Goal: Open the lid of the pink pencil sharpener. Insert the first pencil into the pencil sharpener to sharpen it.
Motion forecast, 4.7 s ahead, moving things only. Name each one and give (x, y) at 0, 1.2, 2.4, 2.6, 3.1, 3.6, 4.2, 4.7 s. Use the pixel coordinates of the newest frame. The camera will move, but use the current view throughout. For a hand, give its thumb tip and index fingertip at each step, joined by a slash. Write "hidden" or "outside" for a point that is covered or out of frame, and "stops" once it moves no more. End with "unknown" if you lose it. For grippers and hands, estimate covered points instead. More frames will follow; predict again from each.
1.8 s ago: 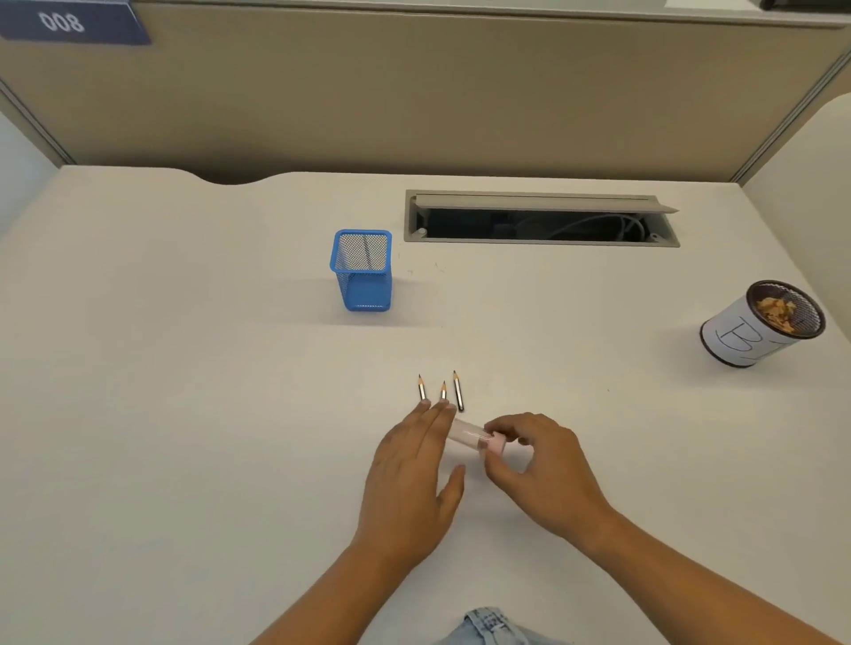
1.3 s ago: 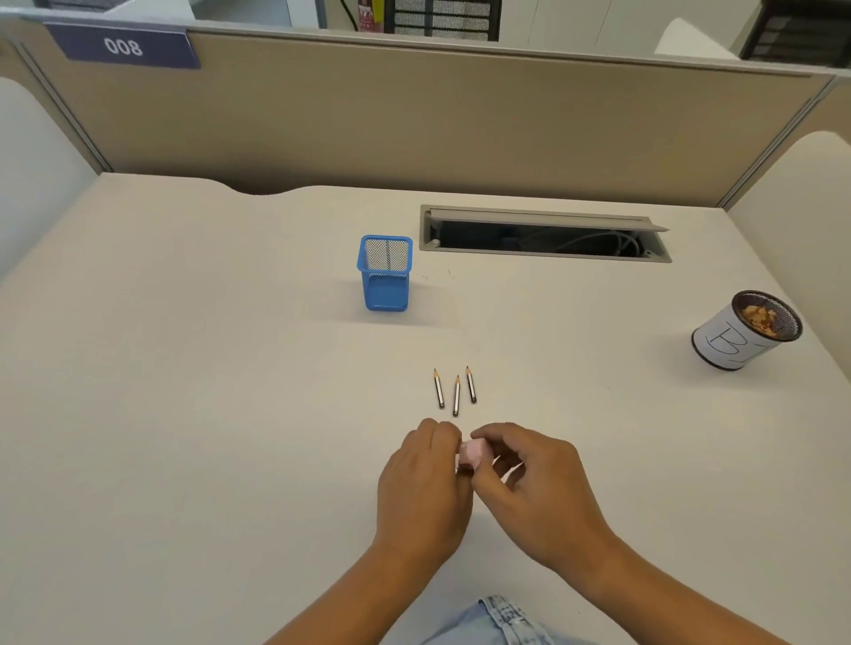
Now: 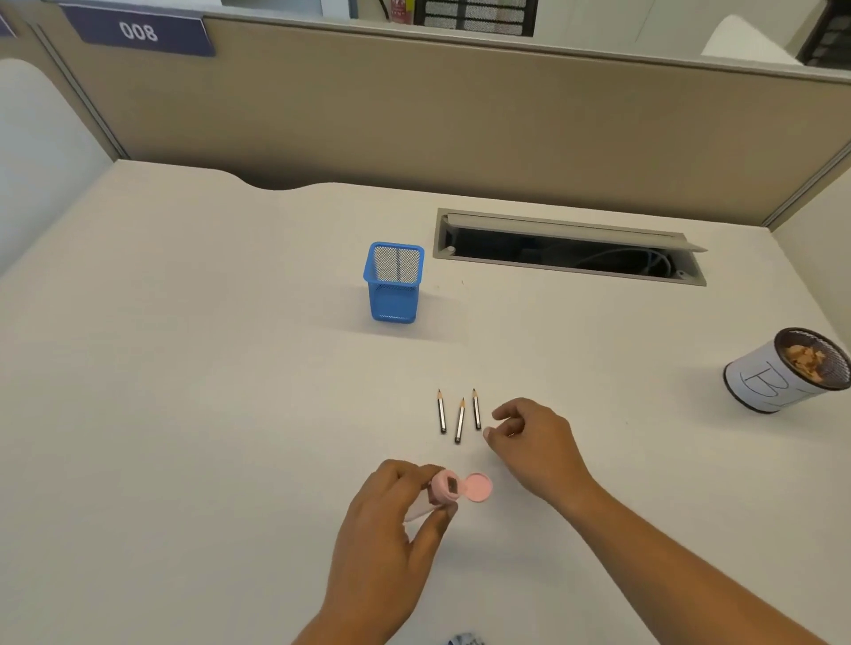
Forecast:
pink pencil sharpener: (439, 491) (468, 511) (499, 558) (504, 560) (506, 571) (509, 560) (500, 540) (512, 554)
short striped pencil: (476, 410) (551, 541) (558, 534) (543, 548) (546, 567) (552, 555) (551, 529) hidden
left hand: (453, 506)/(456, 484) (479, 517)/(483, 504) (507, 578)/(516, 523) (514, 564)/(532, 539) (513, 576)/(531, 543) (524, 575)/(536, 528) (509, 553)/(521, 506) (509, 554)/(527, 513)
right hand: (490, 432)/(494, 422) (549, 559)/(545, 556) (557, 539)/(546, 533) (548, 550)/(565, 568) (540, 541)/(575, 623) (548, 560)/(583, 594) (559, 543)/(575, 554) (529, 537)/(592, 585)

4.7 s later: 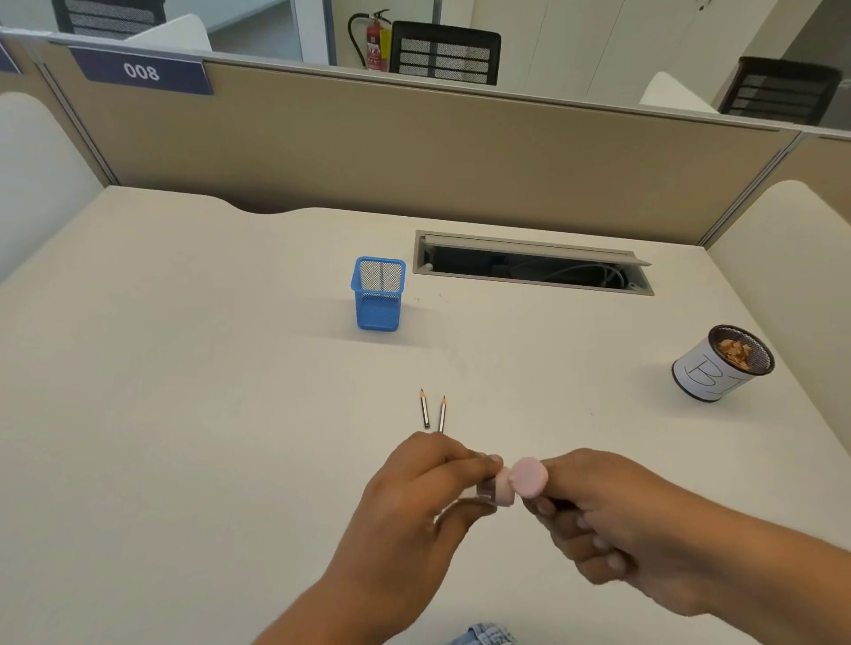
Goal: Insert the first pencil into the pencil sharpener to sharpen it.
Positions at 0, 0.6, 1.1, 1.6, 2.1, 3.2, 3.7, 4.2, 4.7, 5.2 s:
pink pencil sharpener: (489, 489) (486, 477) (472, 467) (497, 488) (481, 486) (486, 472) (494, 467) (483, 455) (498, 470) (442, 446)
short striped pencil: hidden hidden (526, 458) hidden hidden hidden hidden hidden hidden (523, 435)
left hand: (488, 493)/(501, 455) (495, 484)/(504, 448) (492, 484)/(493, 449) (491, 486)/(506, 467) (494, 493)/(496, 469) (491, 475)/(495, 452) (486, 462)/(497, 451) (491, 461)/(490, 437) (482, 454)/(487, 463) (455, 450)/(454, 437)
right hand: (503, 475)/(554, 505) (505, 456)/(536, 505) (527, 469)/(527, 475) (511, 478)/(555, 504) (520, 489)/(552, 509) (499, 449)/(535, 501) (503, 451)/(545, 499) (499, 426)/(520, 462) (506, 453)/(554, 498) (520, 429)/(544, 470)

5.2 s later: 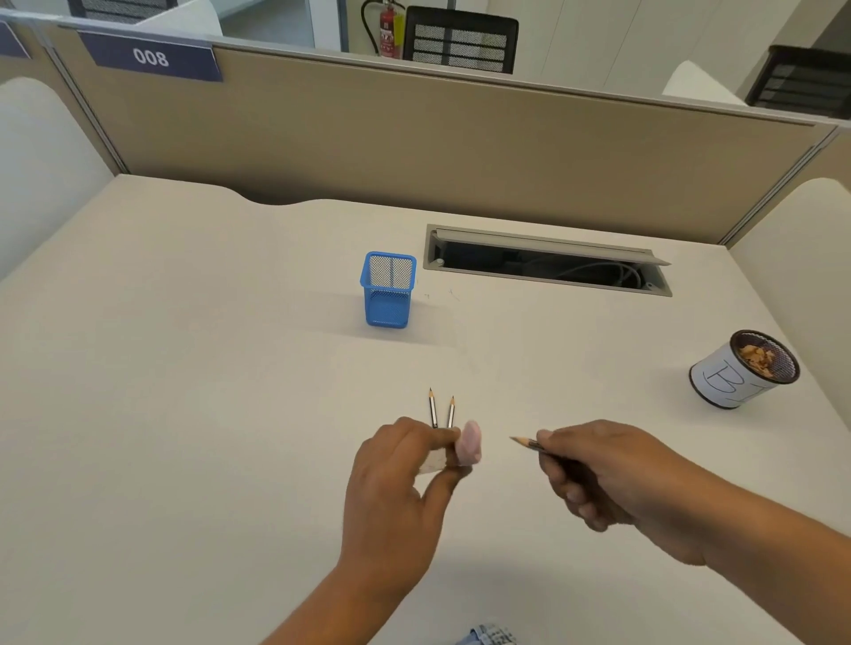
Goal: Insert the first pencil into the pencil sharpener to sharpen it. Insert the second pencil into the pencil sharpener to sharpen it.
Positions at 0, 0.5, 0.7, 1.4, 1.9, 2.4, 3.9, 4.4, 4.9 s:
pink pencil sharpener: (452, 453) (447, 460) (439, 471) (432, 463) (429, 474) (422, 479) (463, 529) (463, 517) (483, 532)
short striped pencil: (537, 446) (504, 437) (503, 423) stops
short striped pencil: (451, 412) (451, 412) (451, 412) (451, 412) (451, 412) (453, 403) (529, 540) hidden hidden
left hand: (466, 458)/(465, 445) (457, 470)/(462, 446) (444, 484)/(447, 456) (439, 478)/(436, 450) (438, 490)/(431, 464) (436, 497)/(430, 467) (487, 547)/(488, 504) (476, 524)/(471, 508) (478, 519)/(470, 513)
right hand: (534, 438)/(558, 483) (503, 444)/(498, 452) (500, 428)/(499, 432) (515, 385)/(522, 400) (468, 423)/(471, 420) (455, 419)/(463, 405) (537, 522)/(516, 508) (509, 508)/(521, 537) (504, 503)/(548, 568)

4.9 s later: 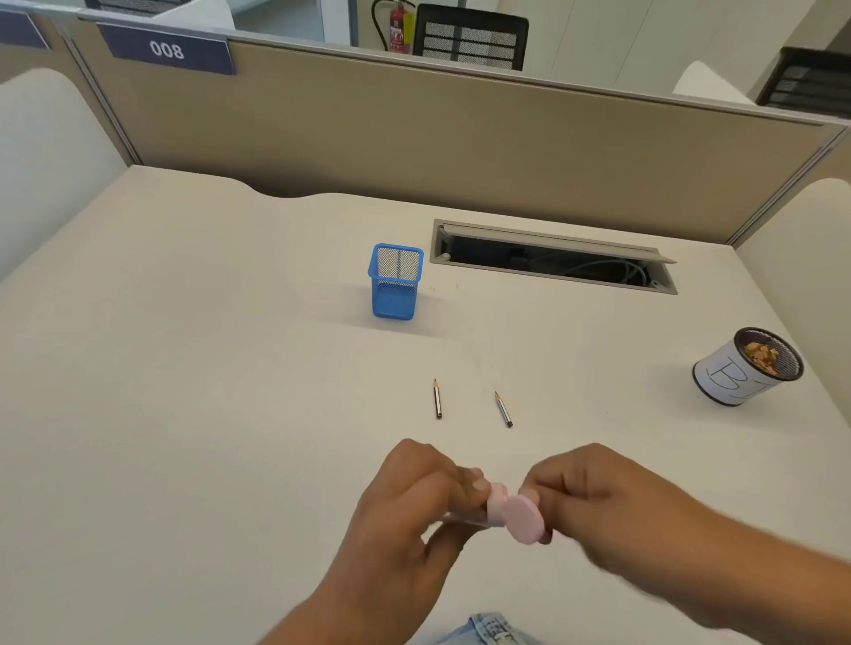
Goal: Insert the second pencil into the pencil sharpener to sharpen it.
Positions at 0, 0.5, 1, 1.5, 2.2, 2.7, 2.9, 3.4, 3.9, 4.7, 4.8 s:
pink pencil sharpener: (487, 508) (476, 485) (472, 483) (482, 485) (491, 474) (467, 451) (494, 477) (477, 462) (478, 459) (436, 459) (436, 458)
short striped pencil: hidden hidden (541, 476) (530, 473) (515, 470) (518, 472) (519, 473) (522, 466) (526, 459) (492, 402) (493, 400)
left hand: (482, 497)/(475, 490) (496, 501)/(482, 477) (485, 491)/(474, 476) (488, 492)/(483, 477) (482, 465)/(484, 466) (483, 460)/(467, 440) (482, 474)/(484, 466) (486, 469)/(480, 454) (487, 461)/(472, 450) (448, 465)/(443, 439) (445, 468)/(441, 440)
right hand: (508, 481)/(550, 543) (527, 494)/(549, 520) (515, 482)/(533, 500) (514, 461)/(557, 511) (513, 458)/(547, 488) (519, 451)/(539, 475) (517, 462)/(553, 496) (509, 464)/(533, 495) (522, 450)/(559, 504) (494, 411)/(492, 414) (497, 408)/(494, 411)

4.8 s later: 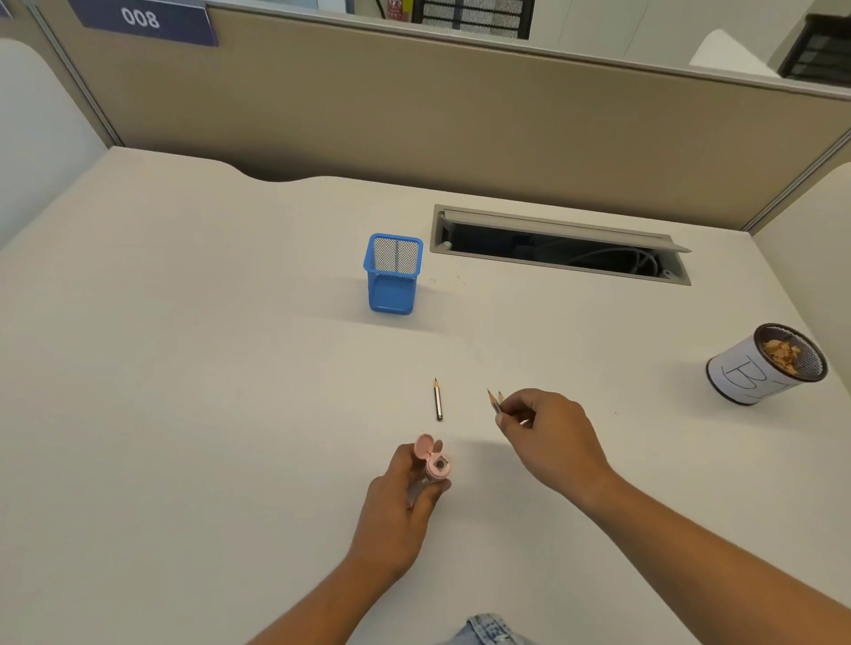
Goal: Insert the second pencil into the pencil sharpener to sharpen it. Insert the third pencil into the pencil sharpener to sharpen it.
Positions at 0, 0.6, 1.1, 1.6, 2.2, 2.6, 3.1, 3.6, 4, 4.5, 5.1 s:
pink pencil sharpener: (436, 467) (433, 472) (434, 474) (433, 470) (423, 466) (460, 474) (475, 489) (510, 524) (503, 490) (488, 488) (496, 500)
short striped pencil: (437, 400) (437, 400) (437, 400) (436, 399) (482, 421) (527, 479) (529, 493) (543, 494) (555, 496) (550, 490) (550, 500)
left hand: (446, 477)/(441, 448) (444, 485)/(436, 458) (442, 484)/(436, 460) (440, 482)/(436, 462) (432, 476)/(431, 461) (474, 490)/(485, 456) (492, 509)/(478, 478) (511, 517)/(504, 511) (511, 496)/(500, 487) (509, 501)/(486, 481) (514, 521)/(490, 499)
right hand: (501, 414)/(498, 416) (491, 406)/(494, 403) (496, 389)/(505, 393) (441, 390)/(453, 391) (493, 433)/(485, 431) (527, 488)/(509, 482) (541, 491)/(534, 483) (538, 503)/(571, 572) (552, 485)/(577, 533) (567, 488)/(567, 493) (558, 508)/(564, 514)

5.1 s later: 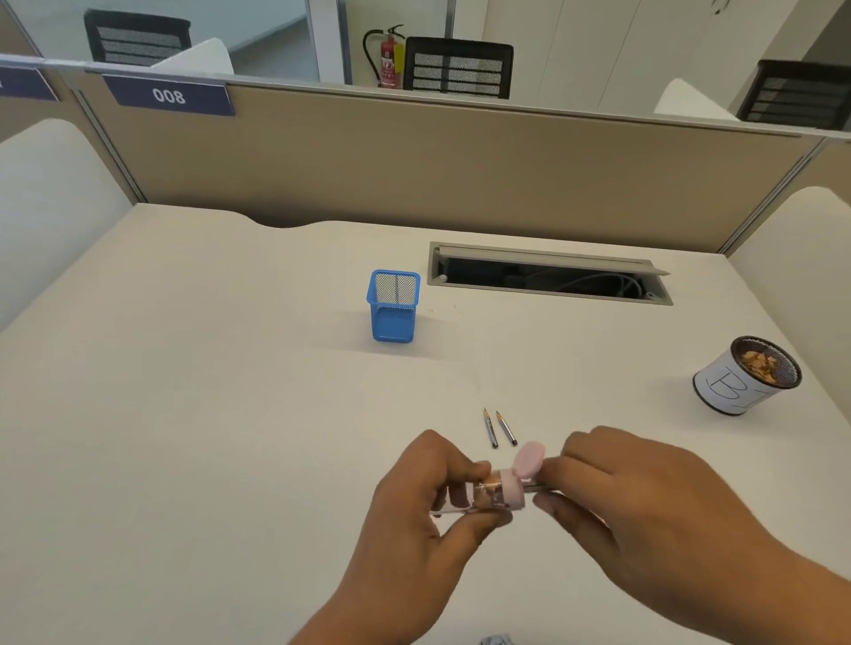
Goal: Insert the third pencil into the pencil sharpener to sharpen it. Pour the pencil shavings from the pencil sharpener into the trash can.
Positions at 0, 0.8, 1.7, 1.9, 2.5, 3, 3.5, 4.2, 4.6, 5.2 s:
pink pencil sharpener: (488, 492) (482, 494) (448, 459) (447, 462) (446, 466) (441, 461) (458, 471) (454, 471) (479, 482) (559, 488)
short striped pencil: (535, 488) (521, 489) (507, 454) (503, 441) (475, 422) stops
left hand: (506, 512)/(482, 489) (500, 511)/(475, 489) (457, 471)/(449, 435) (452, 471)/(443, 438) (450, 475)/(450, 444) (445, 472)/(439, 453) (458, 477)/(468, 461) (463, 472)/(466, 459) (488, 485)/(497, 471) (557, 510)/(566, 497)
right hand: (542, 496)/(550, 505) (532, 493)/(547, 503) (507, 454)/(505, 484) (503, 446)/(503, 459) (479, 419)/(481, 414) (472, 416)/(480, 416) (456, 442)/(445, 437) (462, 471)/(454, 465) (481, 481)/(490, 477) (545, 469)/(569, 493)

